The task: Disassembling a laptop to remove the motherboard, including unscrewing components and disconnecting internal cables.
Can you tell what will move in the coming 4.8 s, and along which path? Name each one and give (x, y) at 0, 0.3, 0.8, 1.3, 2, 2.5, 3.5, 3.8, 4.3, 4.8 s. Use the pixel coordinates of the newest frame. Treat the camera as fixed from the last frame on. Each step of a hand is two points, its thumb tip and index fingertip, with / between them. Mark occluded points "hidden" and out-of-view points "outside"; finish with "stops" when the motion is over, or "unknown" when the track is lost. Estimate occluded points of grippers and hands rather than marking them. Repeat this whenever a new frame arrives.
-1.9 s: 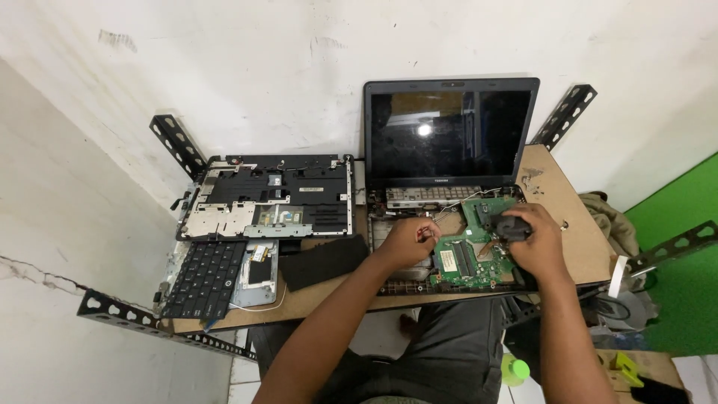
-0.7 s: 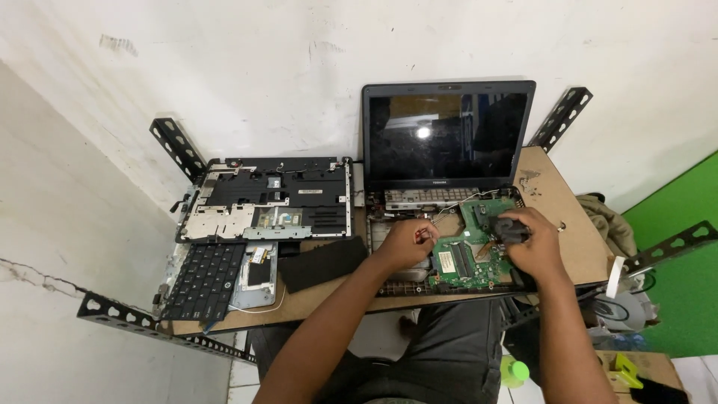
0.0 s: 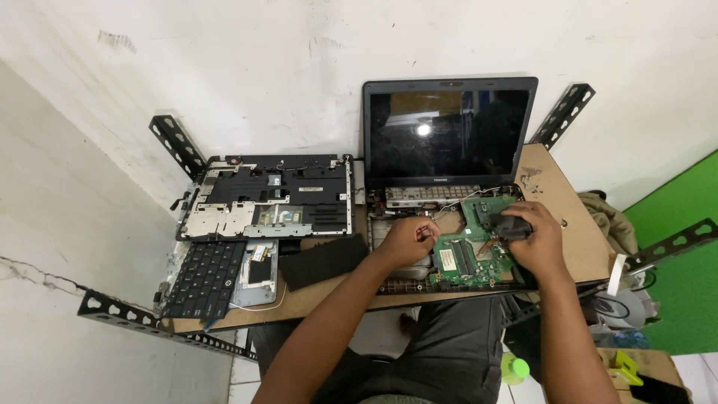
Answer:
black cleaning cloth: (512, 227) (510, 229) (511, 227) (510, 228) (484, 230) (491, 225) (478, 241) stops
right hand: (514, 227)/(502, 212) (513, 233)/(497, 217) (512, 231)/(497, 213) (510, 231)/(496, 213) (487, 229)/(472, 216) (493, 226)/(477, 214) (479, 235)/(463, 227) stops

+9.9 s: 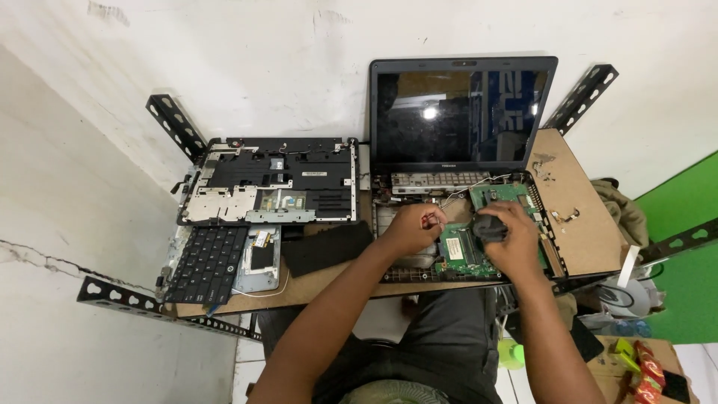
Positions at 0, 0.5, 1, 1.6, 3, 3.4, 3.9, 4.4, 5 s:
right hand: (493, 222)/(477, 210) (490, 223)/(475, 214) (489, 224)/(475, 215) (491, 222)/(478, 211) (481, 228)/(471, 214) (487, 229)/(471, 216) (486, 228)/(474, 216) (487, 225)/(474, 214) (477, 232)/(465, 216)

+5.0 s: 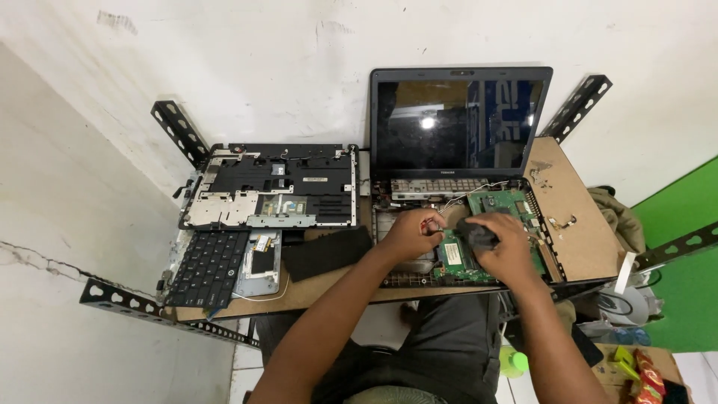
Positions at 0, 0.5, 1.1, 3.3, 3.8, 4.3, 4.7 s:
left hand: (440, 238)/(445, 228) (430, 218)/(431, 209) (436, 222)/(438, 220) unknown
right hand: (475, 238)/(463, 221) (478, 223)/(472, 208) (469, 230)/(461, 218) stops

